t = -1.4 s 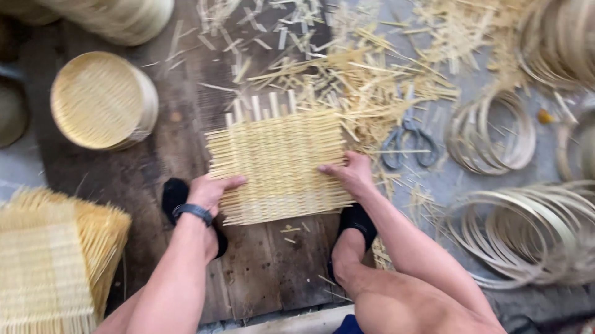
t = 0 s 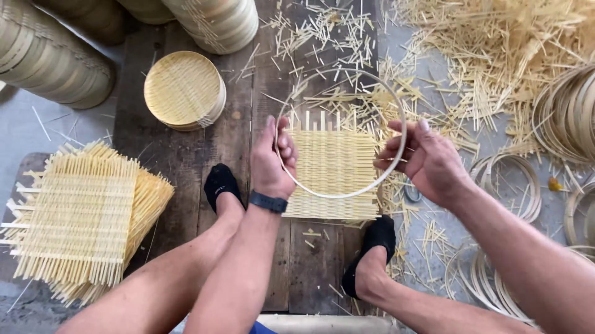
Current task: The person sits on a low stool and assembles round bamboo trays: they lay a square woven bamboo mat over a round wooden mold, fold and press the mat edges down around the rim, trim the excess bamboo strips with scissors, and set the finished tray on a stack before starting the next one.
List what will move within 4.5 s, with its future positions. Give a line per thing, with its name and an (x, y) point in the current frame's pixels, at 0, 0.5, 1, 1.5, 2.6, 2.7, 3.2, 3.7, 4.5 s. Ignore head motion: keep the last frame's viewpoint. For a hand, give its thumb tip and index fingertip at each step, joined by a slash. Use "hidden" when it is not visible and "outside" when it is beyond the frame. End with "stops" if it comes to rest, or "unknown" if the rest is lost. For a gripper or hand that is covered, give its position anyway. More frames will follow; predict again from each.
square woven bamboo mat: (330, 173) (330, 173) (330, 173) (330, 173) (330, 173) (330, 173) (321, 175) (325, 180) (322, 161)
thin bamboo hoop: (341, 133) (330, 177) (317, 170) (317, 174) (318, 183) (316, 180) (323, 186) (325, 186) (325, 177)
left hand: (268, 119)/(287, 122) (282, 133)/(279, 150) (272, 159)/(270, 158) (275, 173)/(273, 170) (277, 180)/(272, 177) (276, 183)/(271, 179) (320, 147)/(321, 142) (321, 145)/(323, 140) (317, 138)/(317, 137)
right hand: (423, 120)/(391, 126) (387, 141)/(387, 171) (359, 167)/(361, 164) (358, 173)/(361, 167) (357, 181)/(363, 179) (354, 178)/(362, 173) (314, 224)/(311, 228) (322, 223)/(324, 222) (300, 221)/(304, 183)

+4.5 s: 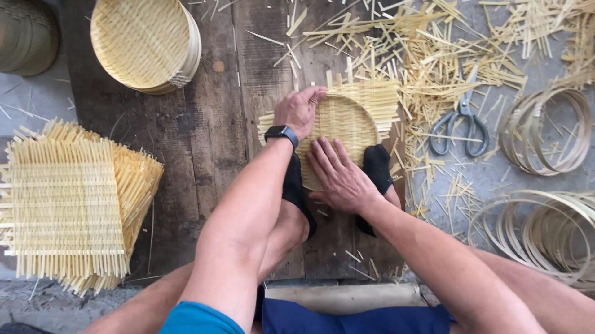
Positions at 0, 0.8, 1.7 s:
square woven bamboo mat: (335, 132) (326, 137) (330, 147)
left hand: (324, 92)/(324, 90) (314, 94)/(317, 95) (325, 101)/(313, 99)
right hand: (308, 193)/(310, 150) (322, 140)/(323, 116) (368, 91)/(369, 102)

